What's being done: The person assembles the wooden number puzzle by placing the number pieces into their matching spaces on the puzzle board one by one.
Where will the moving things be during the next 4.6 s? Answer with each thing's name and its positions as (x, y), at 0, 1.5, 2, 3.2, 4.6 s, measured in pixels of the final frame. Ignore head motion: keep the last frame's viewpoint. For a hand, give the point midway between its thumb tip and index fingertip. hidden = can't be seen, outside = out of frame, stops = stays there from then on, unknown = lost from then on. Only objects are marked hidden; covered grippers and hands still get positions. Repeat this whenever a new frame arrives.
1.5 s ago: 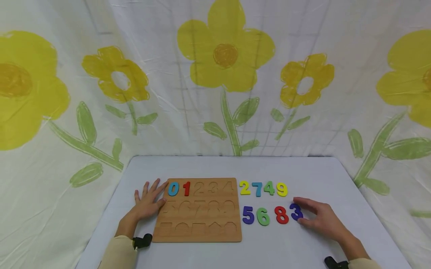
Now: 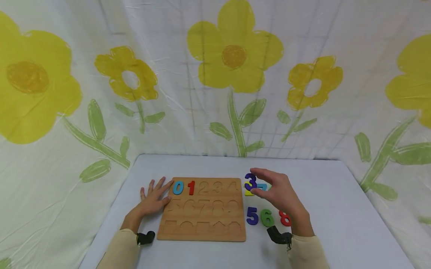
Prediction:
purple number 3 piece: (251, 182) (218, 186) stops
right hand: (248, 181) (214, 185) (212, 186) (233, 198) (290, 218)

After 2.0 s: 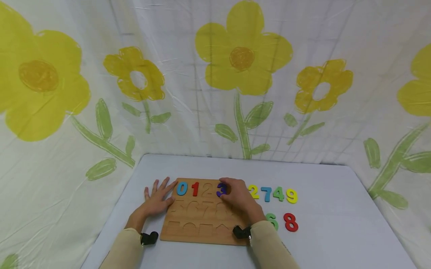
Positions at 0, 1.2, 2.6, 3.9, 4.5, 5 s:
right hand: (216, 188) (238, 201) (295, 223) (287, 222) stops

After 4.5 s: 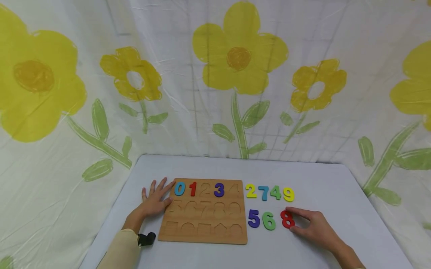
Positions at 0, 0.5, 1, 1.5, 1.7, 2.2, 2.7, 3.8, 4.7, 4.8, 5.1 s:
red number 8 piece: (288, 220) (289, 218) (284, 218) (271, 206) (264, 201) (244, 196) (231, 198) (219, 210) stops
right hand: (285, 219) (287, 218) (281, 217) (269, 206) (262, 200) (242, 194) (228, 197) (215, 208) (220, 209) (222, 210) (231, 214)

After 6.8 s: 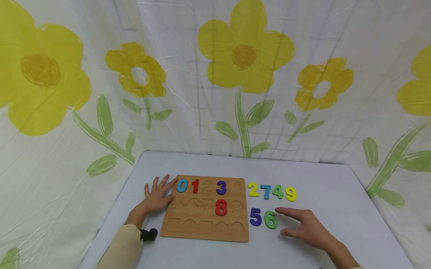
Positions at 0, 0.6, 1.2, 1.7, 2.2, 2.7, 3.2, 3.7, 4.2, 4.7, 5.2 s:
green number 6 piece: (271, 220) (271, 220) (270, 219) (270, 219) (270, 220) (268, 216) (251, 199) (223, 189) (200, 193) (192, 198) (191, 203)
right hand: (274, 221) (268, 220) (267, 219) (267, 219) (268, 220) (264, 215) (249, 198) (221, 189) (197, 193) (189, 197) (187, 202)

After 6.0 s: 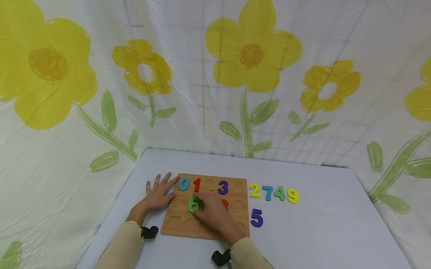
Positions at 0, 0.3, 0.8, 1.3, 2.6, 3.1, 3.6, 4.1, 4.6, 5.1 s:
purple number 5 piece: (257, 218) (257, 218) (257, 218) (257, 218) (257, 218) (257, 218) (257, 218) (257, 219) (246, 213) (226, 201)
right hand: (189, 203) (190, 202) (197, 203) (222, 210) (259, 218) (254, 218) (255, 217) (254, 218) (243, 211) (224, 199)

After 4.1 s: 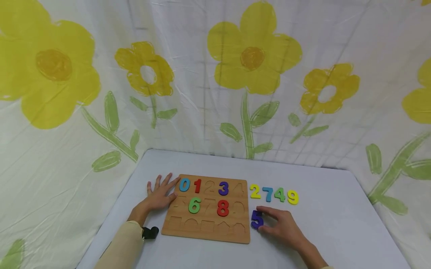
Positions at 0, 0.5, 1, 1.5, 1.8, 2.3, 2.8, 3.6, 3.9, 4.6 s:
purple number 5 piece: (257, 219) (247, 213) (227, 200) (206, 193) (196, 193) (183, 197) (180, 202) stops
right hand: (254, 218) (244, 212) (224, 200) (203, 192) (192, 192) (179, 196) (175, 201) (173, 203) (174, 203) (180, 201)

